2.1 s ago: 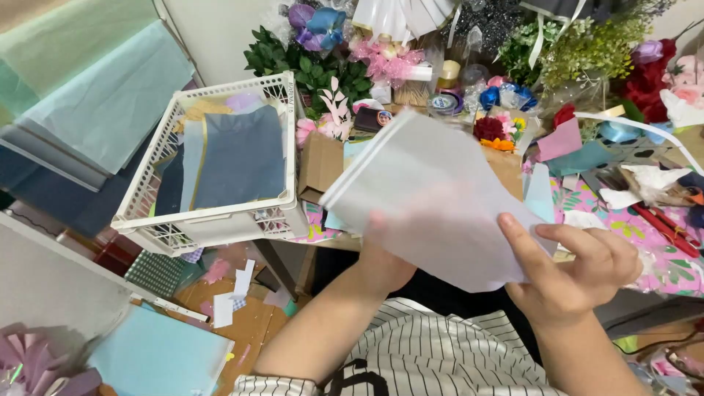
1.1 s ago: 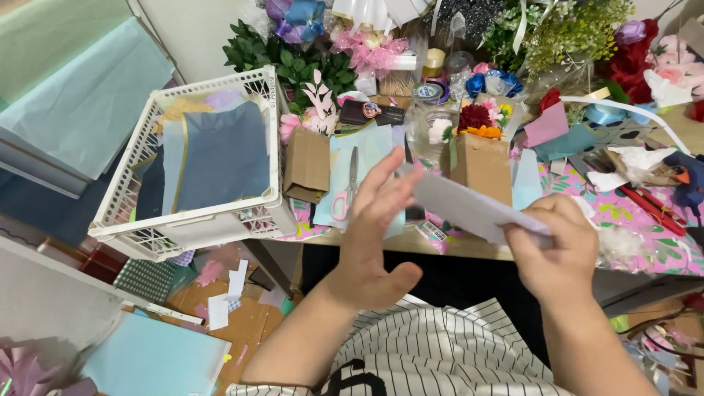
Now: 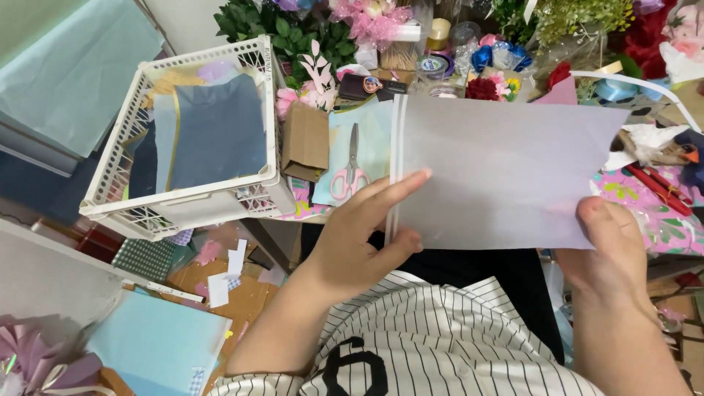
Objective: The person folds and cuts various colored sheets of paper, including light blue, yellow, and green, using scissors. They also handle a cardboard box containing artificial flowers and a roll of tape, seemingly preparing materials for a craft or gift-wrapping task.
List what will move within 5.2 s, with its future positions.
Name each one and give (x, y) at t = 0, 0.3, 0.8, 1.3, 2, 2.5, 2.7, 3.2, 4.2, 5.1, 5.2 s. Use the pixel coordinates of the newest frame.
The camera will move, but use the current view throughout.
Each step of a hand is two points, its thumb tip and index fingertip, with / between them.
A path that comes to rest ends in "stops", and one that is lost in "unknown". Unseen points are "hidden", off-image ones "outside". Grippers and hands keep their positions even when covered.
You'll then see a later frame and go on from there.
translucent lavender paper sheet: (500, 174) (480, 183) (508, 137) (468, 124) (388, 156) (369, 155) stops
pink-handled scissors: (352, 166) (352, 166) (352, 166) (352, 158) (327, 130) (357, 152) (363, 154) (364, 159) (366, 165) stops
light blue paper sheet: (533, 154) (533, 154) (533, 154) (533, 154) (533, 154) (533, 154) (533, 154) (533, 154) (533, 193) (585, 202) (567, 191)
left hand: (414, 233)/(426, 176) (399, 240)/(405, 175) (330, 176)/(312, 136) (355, 202)/(350, 184) (331, 171)/(330, 158) (351, 186)/(361, 180) (360, 195)/(368, 185) (357, 205)/(367, 189) (502, 234)/(507, 219) (549, 240)/(547, 231) (548, 240)/(541, 232)
right hand: (589, 204)/(583, 227) (556, 222)/(596, 172) (538, 212)/(580, 155) (470, 185)/(529, 130) (384, 199)/(438, 151) (358, 203)/(403, 156) (362, 213)/(391, 170) (438, 215)/(435, 202) (526, 241)/(529, 213) (538, 256)/(552, 244) (543, 247)/(546, 247)

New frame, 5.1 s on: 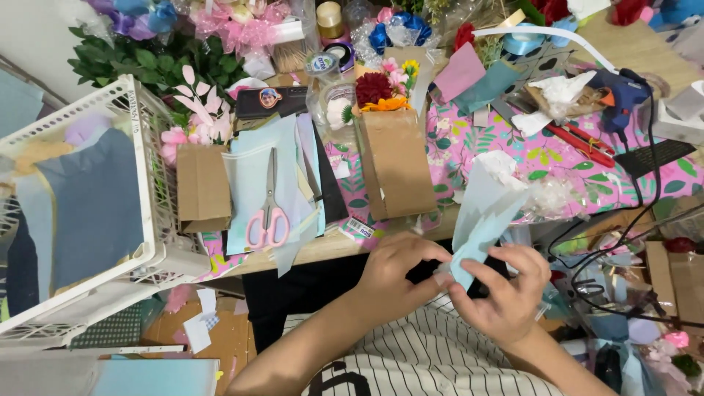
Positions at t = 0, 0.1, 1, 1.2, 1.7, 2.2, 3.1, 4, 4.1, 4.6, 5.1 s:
light blue paper sheet: (482, 220) (460, 213) (434, 212) (433, 210) (428, 194) (443, 200) (408, 288) (387, 300) (415, 239) (432, 246) (434, 277)
left hand: (453, 272)/(450, 260) (448, 278)/(440, 267) (390, 271)/(397, 269) (400, 277)/(408, 275) (407, 273)/(414, 272) (373, 253)/(380, 251) (384, 267)/(347, 211) (339, 266)/(337, 267) (316, 256)/(323, 270) (308, 258)/(309, 275) (291, 234)/(287, 240)
right hand: (454, 281)/(466, 264) (454, 274)/(459, 270) (499, 250)/(501, 252) (498, 244)/(500, 253) (481, 236)/(487, 239) (509, 230)/(509, 234) (396, 256)/(396, 251) (397, 283)/(399, 284) (401, 282)/(403, 282) (416, 292)/(411, 300) (450, 291)/(443, 289)

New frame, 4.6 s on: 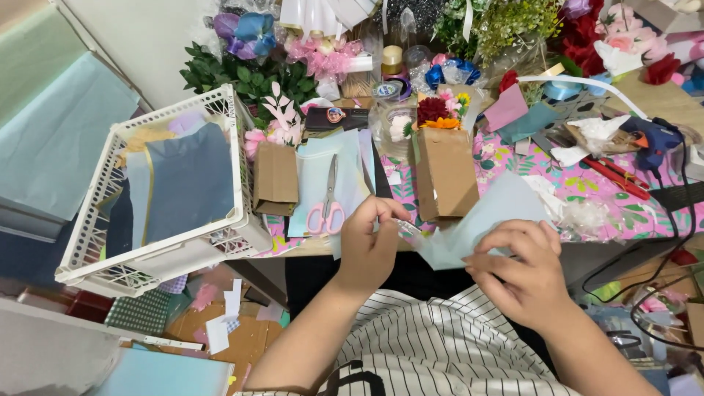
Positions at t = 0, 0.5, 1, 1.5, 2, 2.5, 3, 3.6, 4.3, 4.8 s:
light blue paper sheet: (489, 223) (485, 260) (476, 209) (467, 215) (486, 222) (516, 220) (458, 223) (445, 212) (460, 201) (438, 224)
clear tape strip: (407, 229) (409, 227) (393, 212) (385, 213) (332, 201) (321, 202) (332, 206) (323, 211) (299, 213) (295, 218)
left hand: (386, 221)/(386, 234) (364, 210)/(363, 212) (353, 202)/(351, 205) (350, 203)/(346, 208) (295, 194)/(292, 197) (281, 202)/(279, 208) (286, 205)/(287, 208) (284, 208)/(283, 212) (260, 211)/(259, 215) (249, 216)/(251, 221)
right hand: (473, 260)/(469, 266) (501, 267)/(494, 268) (514, 246)/(512, 246) (512, 239)/(512, 235) (531, 221)/(532, 217) (554, 222)/(560, 218) (495, 234)/(494, 218) (470, 240)/(452, 239) (479, 240)/(474, 228) (425, 246)/(440, 241)

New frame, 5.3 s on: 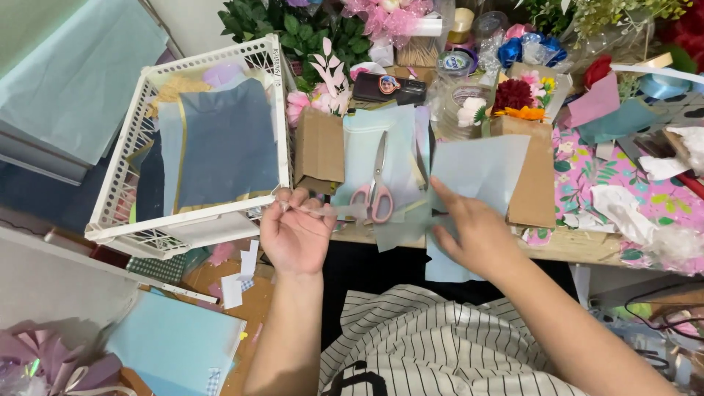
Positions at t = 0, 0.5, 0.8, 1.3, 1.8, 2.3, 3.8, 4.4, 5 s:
light blue paper sheet: (473, 192) (460, 202) (463, 209) (463, 209) (463, 209) (463, 209) (463, 197) (457, 232) (486, 231)
clear tape strip: (330, 211) (360, 214) (439, 220) (600, 258) hidden hidden hidden hidden hidden
left hand: (281, 204)/(284, 209) (309, 201)/(313, 204) (378, 208)/(381, 214) (562, 275)/(547, 263) outside outside (446, 232)/(440, 213) (440, 283)/(438, 276) (427, 254)/(412, 210)
right hand: (440, 226)/(436, 186) (454, 224)/(429, 197) (446, 260)/(442, 218) (671, 286)/(635, 275) (661, 277)/(646, 263) outside (478, 263)/(482, 244) (489, 257)/(500, 244) (515, 223)/(505, 214)

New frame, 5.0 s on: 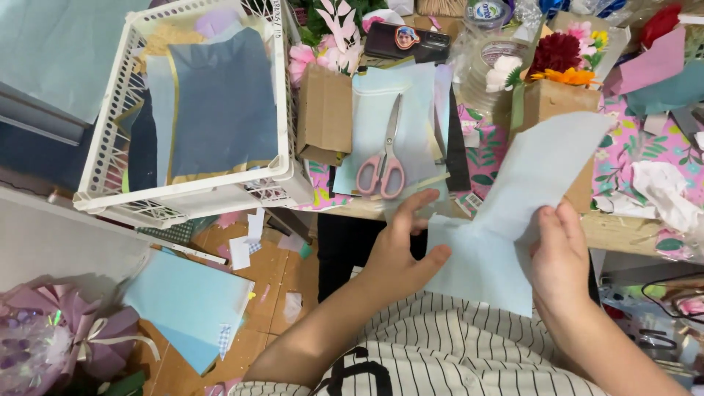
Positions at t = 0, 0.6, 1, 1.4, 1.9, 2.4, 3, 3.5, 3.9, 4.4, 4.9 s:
pink-handled scissors: (387, 152) (387, 152) (392, 147) (386, 152) (389, 157) (389, 163) (372, 137) (415, 150) (406, 152) (412, 140) (409, 152)
light blue paper sheet: (512, 220) (437, 199) (441, 170) (440, 165) (428, 171) (431, 174) (431, 167) (398, 141) (404, 145) stops
left hand: (446, 248)/(431, 195) (415, 207)/(397, 173) (391, 187)/(373, 157) (393, 172)/(372, 147) (383, 178)/(378, 173) (376, 189)/(373, 175) (348, 158)/(356, 145) (390, 163)/(399, 153) (387, 164)/(391, 158) (440, 181)/(423, 155) (553, 220)/(545, 184)
right hand: (546, 212)/(535, 201) (470, 189)/(503, 155) (452, 182)/(467, 142) (451, 179)/(464, 140) (445, 185)/(452, 148) (444, 189)/(449, 152) (447, 181)/(451, 146) (438, 156)/(427, 125) (438, 171)/(436, 137) (451, 217)/(450, 172) (605, 244)/(598, 230)

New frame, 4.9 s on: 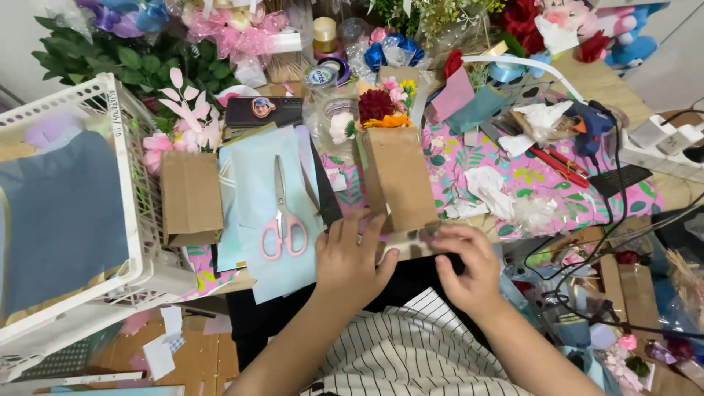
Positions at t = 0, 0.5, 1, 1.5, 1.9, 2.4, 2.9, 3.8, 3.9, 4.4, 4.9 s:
cardboard box with red and orange flowers: (396, 165) (396, 165) (423, 171) (384, 199) (381, 201) (376, 204) (373, 206) (372, 210) (372, 209) (375, 210) (395, 210)
left hand: (397, 245)/(381, 216) (397, 234)/(368, 192) (417, 261)/(418, 239) (382, 223)/(372, 191) (370, 213)/(356, 183) (352, 212)/(342, 196) (348, 213)/(345, 197) (346, 213)/(334, 207) (348, 223)/(334, 203) (336, 199)/(344, 202) (365, 188)/(369, 193)
right hand: (438, 253)/(431, 242) (421, 249)/(431, 211) (427, 252)/(449, 191) (405, 262)/(416, 215) (406, 260)/(417, 216) (399, 260)/(413, 216) (398, 262)/(412, 218) (399, 258)/(408, 218) (400, 257)/(407, 217) (409, 253)/(411, 216) (433, 246)/(445, 201)

